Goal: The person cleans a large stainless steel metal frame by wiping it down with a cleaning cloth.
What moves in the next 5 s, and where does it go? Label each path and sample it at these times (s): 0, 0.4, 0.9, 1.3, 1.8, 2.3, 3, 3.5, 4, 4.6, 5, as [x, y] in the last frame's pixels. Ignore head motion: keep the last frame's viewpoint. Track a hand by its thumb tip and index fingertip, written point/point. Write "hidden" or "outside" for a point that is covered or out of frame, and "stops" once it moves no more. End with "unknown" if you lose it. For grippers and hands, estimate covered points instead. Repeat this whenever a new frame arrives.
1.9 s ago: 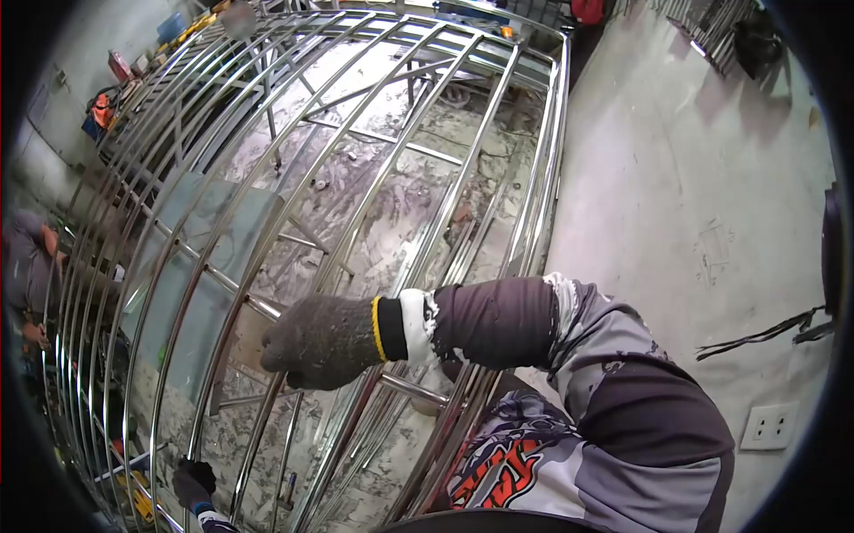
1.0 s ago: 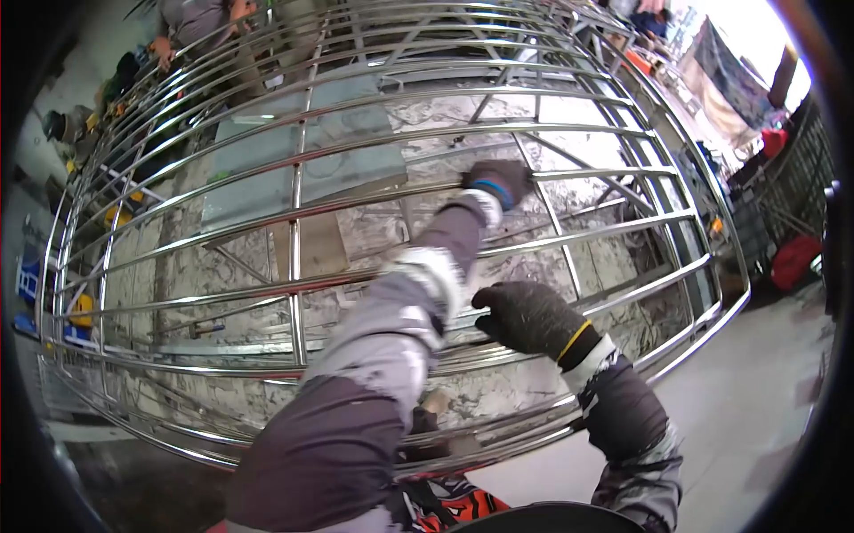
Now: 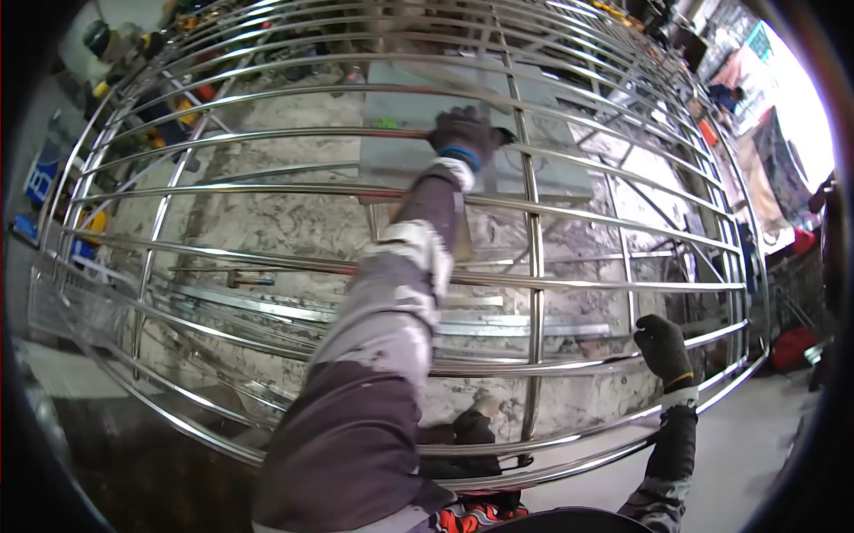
dark cleaning cloth: [488, 136] [249, 127] [397, 146] [437, 289] [541, 352] [589, 330] [606, 407] [601, 431] [620, 401] [621, 417] [606, 420]
left hand: [495, 136]/[480, 129] [255, 131]/[254, 126] [390, 127]/[404, 126] [431, 263]/[434, 256] [554, 409]/[507, 332] [581, 362]/[568, 316] [521, 337]/[509, 316] [478, 335]/[462, 320] [452, 338]/[439, 329] [463, 336]/[448, 327] [459, 330]/[446, 321]
right hand: [638, 337]/[640, 325] [619, 355]/[622, 347] [587, 335]/[587, 332] [631, 403]/[630, 391] [592, 391]/[579, 325] [612, 361]/[597, 328] [632, 404]/[618, 403] [628, 422]/[619, 420] [637, 403]/[630, 399] [638, 418]/[623, 417] [620, 426]/[618, 422]

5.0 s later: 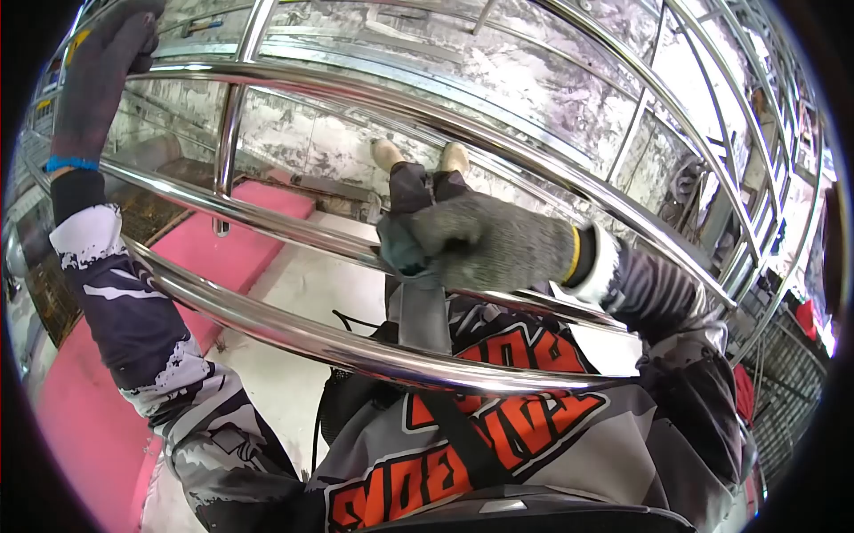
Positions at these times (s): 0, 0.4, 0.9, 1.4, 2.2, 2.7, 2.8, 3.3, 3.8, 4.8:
dark cleaning cloth: [403, 247] [357, 250] [394, 290] [402, 268] [414, 310] [397, 286] [412, 285] hidden hidden hidden
left hand: [142, 18]/[155, 11] [145, 21]/[159, 15] [134, 18]/[151, 12] [143, 25]/[157, 21] [148, 23]/[158, 28] [163, 19]/[171, 25] [165, 18]/[171, 25] [163, 18]/[170, 21] [158, 21]/[172, 18] [197, 34]/[193, 46]
right hand: [429, 278]/[423, 267] [379, 256]/[367, 249] [439, 300]/[416, 293] [437, 291]/[417, 280] [432, 334]/[421, 317] [423, 307]/[396, 286] [449, 326]/[419, 309] [441, 322]/[445, 298] [417, 319]/[411, 276] [378, 257]/[378, 229]

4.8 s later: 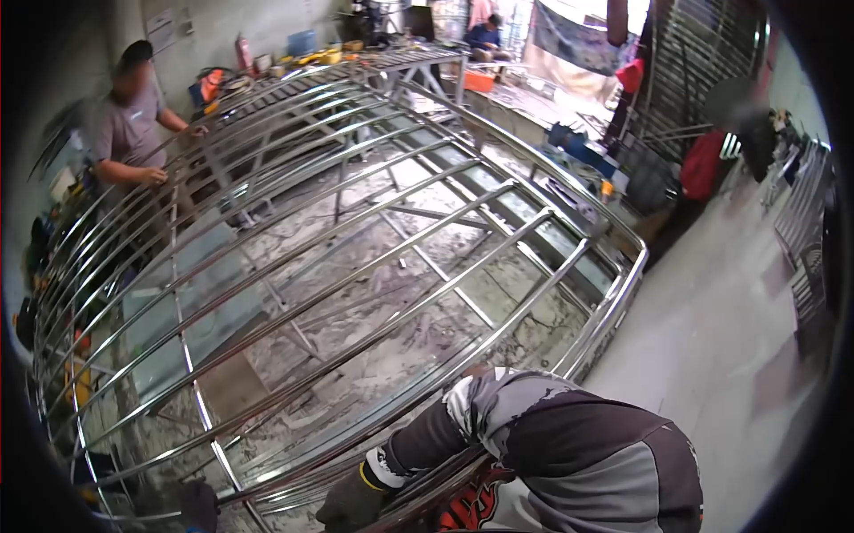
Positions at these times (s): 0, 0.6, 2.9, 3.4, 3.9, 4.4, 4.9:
right hand: [345, 527]/[340, 518] [354, 523]/[352, 523] [352, 524]/[346, 522] [352, 527]/[346, 523] [355, 524]/[349, 519] [361, 521]/[360, 515] [365, 518]/[356, 519]

